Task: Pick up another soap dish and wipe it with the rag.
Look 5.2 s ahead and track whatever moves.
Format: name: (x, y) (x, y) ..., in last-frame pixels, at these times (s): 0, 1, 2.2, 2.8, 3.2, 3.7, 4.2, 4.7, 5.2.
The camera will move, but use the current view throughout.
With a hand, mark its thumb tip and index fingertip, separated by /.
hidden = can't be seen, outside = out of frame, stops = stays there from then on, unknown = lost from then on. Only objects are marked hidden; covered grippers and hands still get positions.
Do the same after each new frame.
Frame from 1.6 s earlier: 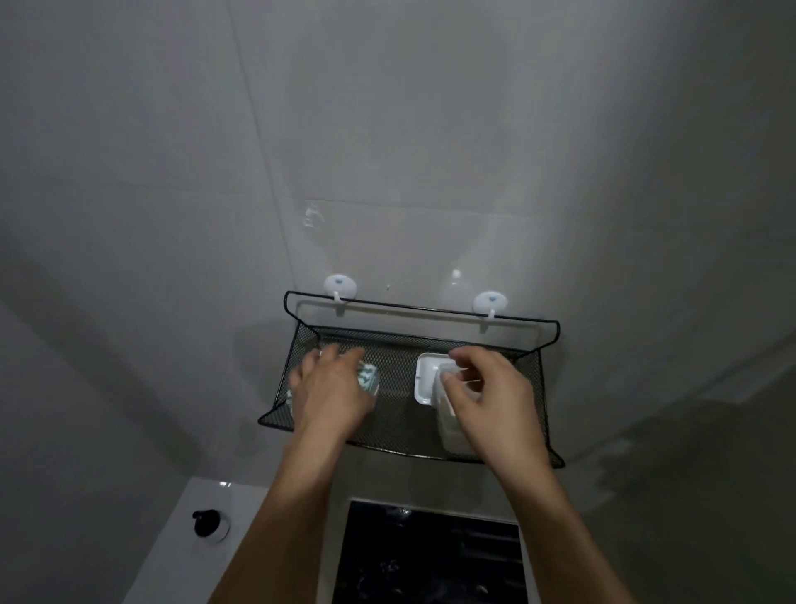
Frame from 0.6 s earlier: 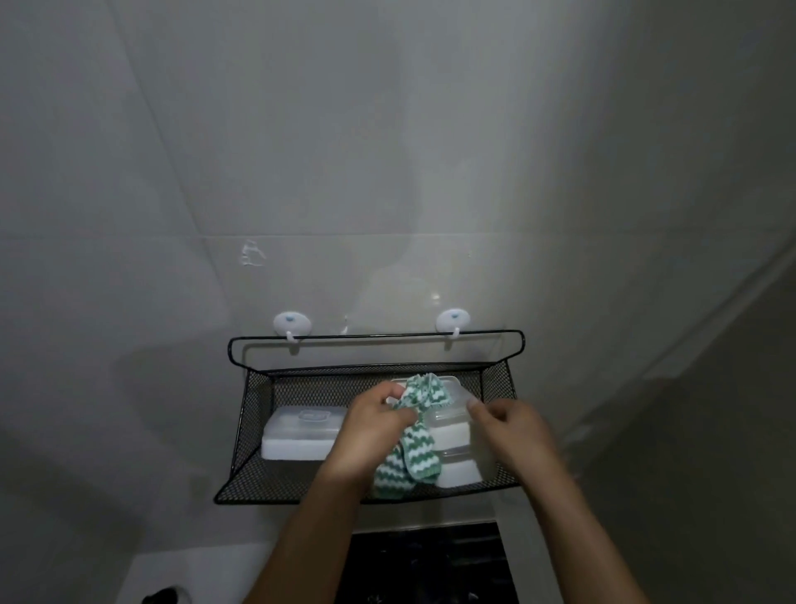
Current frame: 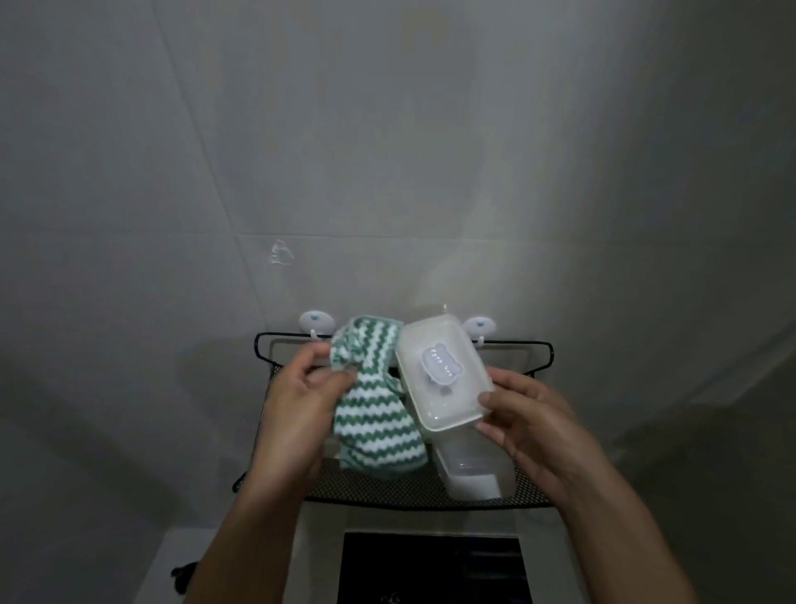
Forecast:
green and white zigzag rag: (373, 399) (364, 351) (377, 343) (365, 355) (373, 347) (364, 340) (419, 343) (351, 358) (372, 360)
white soap dish with clear hinged lid: (444, 371) (404, 337) (411, 311) (418, 378) (432, 338) (419, 346) (405, 328) (415, 350) (440, 341)
left hand: (353, 375)/(353, 356) (362, 329)/(362, 310) (381, 343)/(357, 298) (374, 359)/(388, 309) (372, 340)/(367, 292) (365, 348)/(357, 296) (425, 383)/(437, 351) (360, 306)/(382, 286) (357, 343)/(368, 310)
right hand: (474, 402)/(466, 374) (430, 354)/(415, 325) (433, 350)/(433, 308) (454, 332)/(438, 339) (477, 329)/(457, 329) (458, 360)/(437, 334) (448, 351)/(433, 337) (462, 360)/(443, 353) (481, 354)/(462, 347)

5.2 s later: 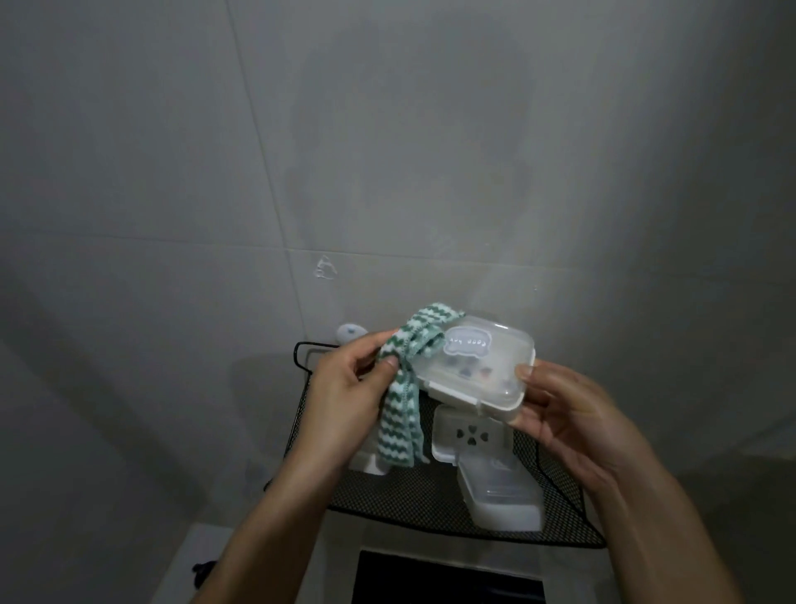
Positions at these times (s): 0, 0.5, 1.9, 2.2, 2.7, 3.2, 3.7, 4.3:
green and white zigzag rag: (405, 377) (398, 375) (417, 401) (433, 393) (394, 390) (410, 399) (389, 413) (394, 445)
white soap dish with clear hinged lid: (474, 364) (468, 360) (469, 375) (480, 347) (457, 369) (446, 352) (441, 360) (449, 361)
left hand: (392, 359)/(405, 328) (391, 376)/(415, 325) (411, 368)/(429, 338) (420, 374)/(428, 343) (396, 354)/(403, 329) (403, 384)/(394, 352) (390, 376)/(372, 331) (391, 382)/(390, 375)
right hand: (515, 380)/(495, 372) (519, 378)/(488, 366) (498, 375)/(484, 335) (501, 355)/(508, 323) (498, 367)/(494, 333) (479, 362)/(492, 324) (484, 397)/(481, 323) (466, 360)/(468, 315)

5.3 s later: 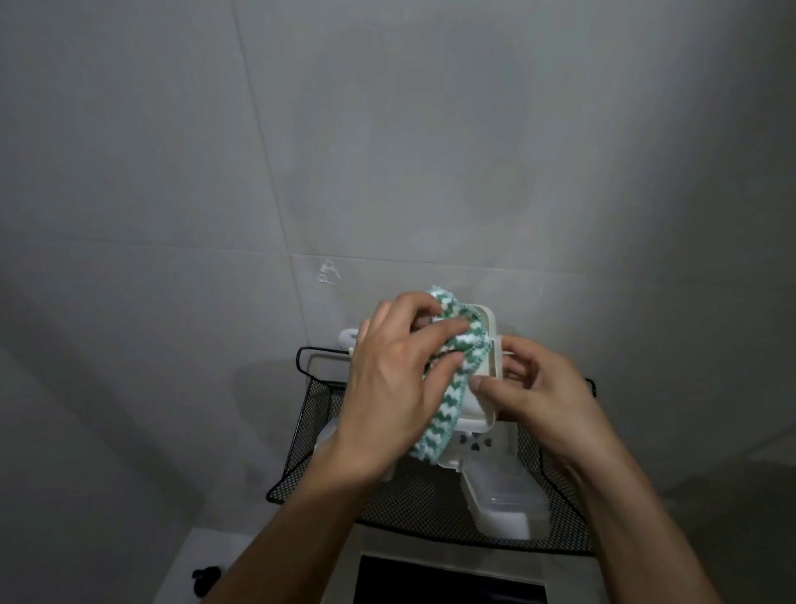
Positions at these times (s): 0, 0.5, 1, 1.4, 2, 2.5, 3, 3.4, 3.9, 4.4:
green and white zigzag rag: (450, 367) (448, 365) (431, 383) (432, 394) (439, 352) (425, 359) (425, 362) (426, 413) (413, 360) (459, 386)
white soap dish with clear hinged lid: (470, 371) (466, 373) (455, 369) (469, 348) (457, 368) (465, 362) (468, 364) (480, 340) (461, 349) (463, 332)
left hand: (461, 349)/(464, 315) (449, 342)/(470, 312) (416, 337)/(423, 313) (422, 343)/(436, 308) (428, 355)/(457, 331) (415, 344)/(435, 320) (415, 344)/(440, 316) (414, 362)/(425, 338) (411, 362)/(419, 364) (464, 394)/(483, 374)
right hand: (473, 384)/(469, 349) (474, 392)/(470, 352) (472, 390)/(473, 349) (471, 378)/(482, 338) (476, 360)/(461, 345) (487, 369)/(485, 342) (487, 370)/(488, 342) (504, 352)/(512, 324) (491, 365)/(490, 330) (497, 354)/(501, 318)

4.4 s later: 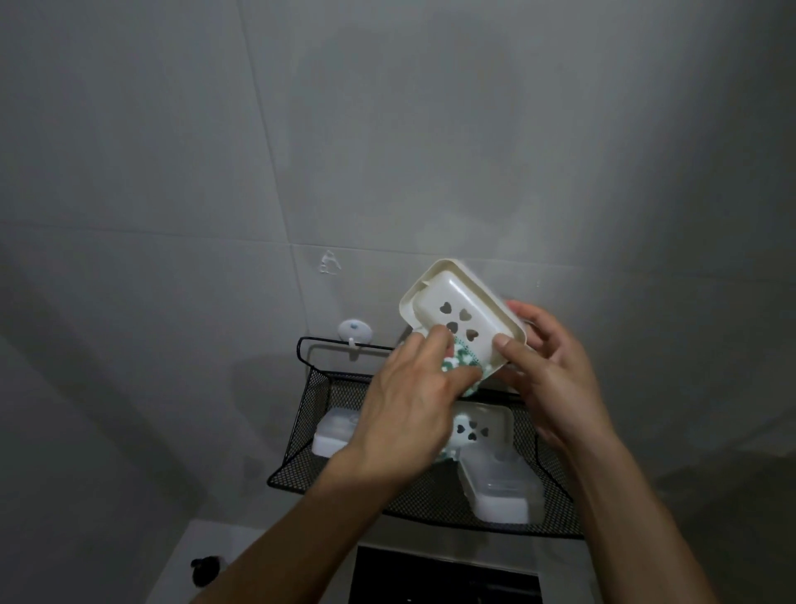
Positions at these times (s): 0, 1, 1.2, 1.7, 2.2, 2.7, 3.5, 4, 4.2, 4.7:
green and white zigzag rag: (458, 370) (433, 342) (448, 327) (451, 428) (414, 450) (414, 450) (414, 450) (432, 457) (437, 460) (393, 349)
white soap dish with clear hinged lid: (461, 321) (476, 331) (467, 318) (505, 333) (487, 347) (469, 347) (468, 351) (484, 346) (489, 345) (482, 344)
left hand: (462, 381)/(481, 362) (408, 312)/(429, 289) (426, 317)/(438, 298) (447, 405)/(466, 397) (426, 386)/(437, 379) (429, 348)/(430, 312) (410, 335)/(418, 314) (412, 459)/(437, 434) (411, 455)/(426, 450) (378, 335)/(390, 306)
right hand: (495, 343)/(499, 308) (502, 348)/(503, 315) (491, 342)/(495, 307) (532, 354)/(544, 308) (511, 380)/(515, 327) (498, 388)/(512, 313) (499, 403)/(508, 324) (527, 376)/(527, 320) (530, 376)/(527, 322) (524, 371)/(519, 327)

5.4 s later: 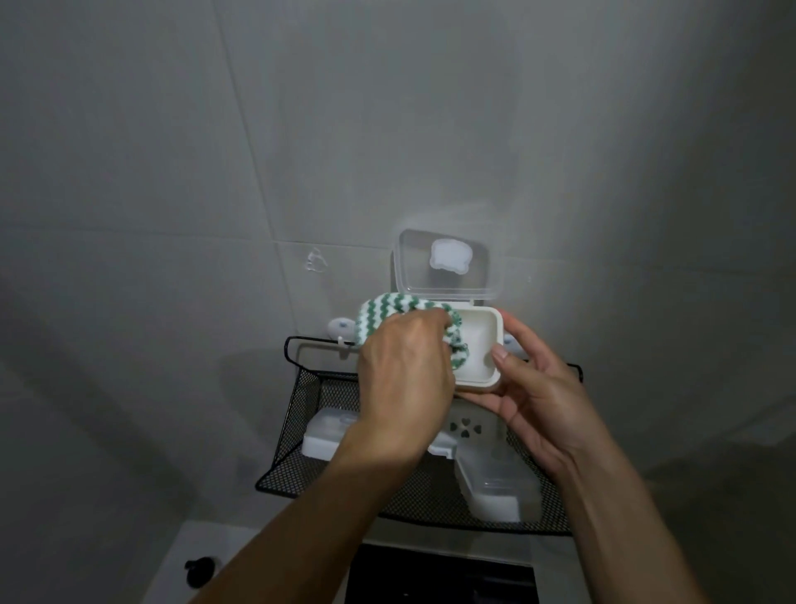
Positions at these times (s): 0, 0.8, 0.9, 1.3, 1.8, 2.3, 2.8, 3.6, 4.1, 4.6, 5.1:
green and white zigzag rag: (408, 318) (474, 334) (483, 339) (489, 352) (483, 372) (454, 367) (443, 358) (470, 363) (359, 433) (344, 451) (344, 451)
white soap dish with clear hinged lid: (455, 330) (445, 325) (451, 325) (465, 321) (455, 328) (468, 336) (468, 335) (458, 345) (472, 365) (453, 381) (439, 344)
left hand: (442, 332)/(450, 310) (464, 334)/(476, 300) (474, 337)/(490, 310) (503, 370)/(515, 346) (493, 370)/(499, 346) (457, 381)/(472, 355) (423, 374)/(453, 356) (437, 371)/(480, 365) (338, 417)/(361, 412) (395, 352)/(389, 328) (357, 364)/(365, 371)
right hand: (486, 353)/(482, 310) (487, 349)/(482, 305) (494, 348)/(488, 304) (511, 346)/(501, 304) (499, 355)/(492, 315) (516, 355)/(503, 322) (517, 350)/(508, 321) (505, 357)/(496, 331) (516, 360)/(511, 340) (472, 344)/(469, 327) (531, 325)/(543, 307)

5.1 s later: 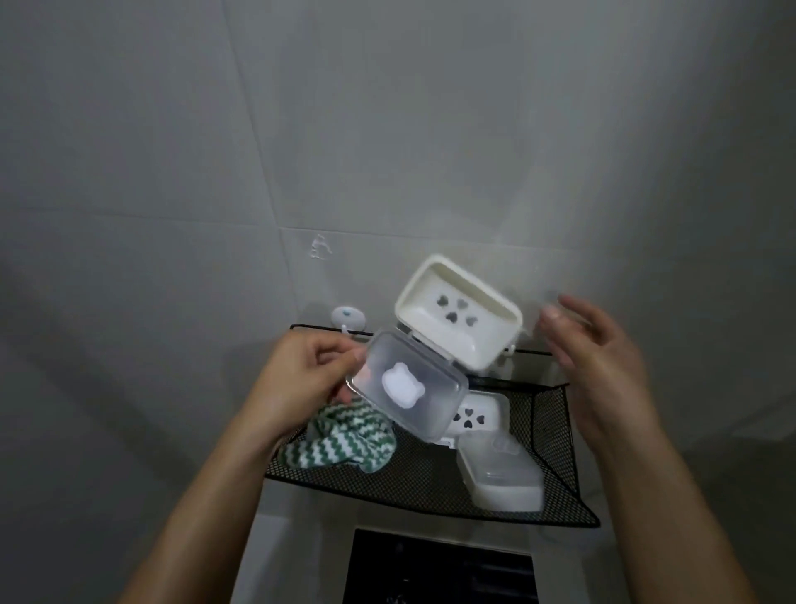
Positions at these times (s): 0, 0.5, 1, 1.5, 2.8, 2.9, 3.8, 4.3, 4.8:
green and white zigzag rag: (347, 437) (347, 437) (364, 436) (405, 335) (435, 338) (433, 329) (443, 345) (442, 337) (480, 376)
white soap dish with clear hinged lid: (445, 334) (463, 312) (480, 316) (472, 311) (472, 286) (468, 288) (470, 318) (461, 305) (469, 296)
left hand: (362, 352)/(370, 359) (383, 356)/(394, 356) (344, 424)/(357, 420) (391, 320)/(391, 308) (422, 339)/(423, 334) (423, 328)/(417, 324) (427, 339)/(429, 339) (439, 322)/(433, 312) (484, 374)/(485, 355)
right hand: (539, 315)/(551, 297) (484, 355)/(454, 338) (502, 361)/(473, 344) (489, 360)/(465, 339) (500, 336)/(471, 332) (495, 337)/(465, 334) (515, 335)/(483, 328) (490, 346)/(460, 350) (501, 343)/(471, 342)

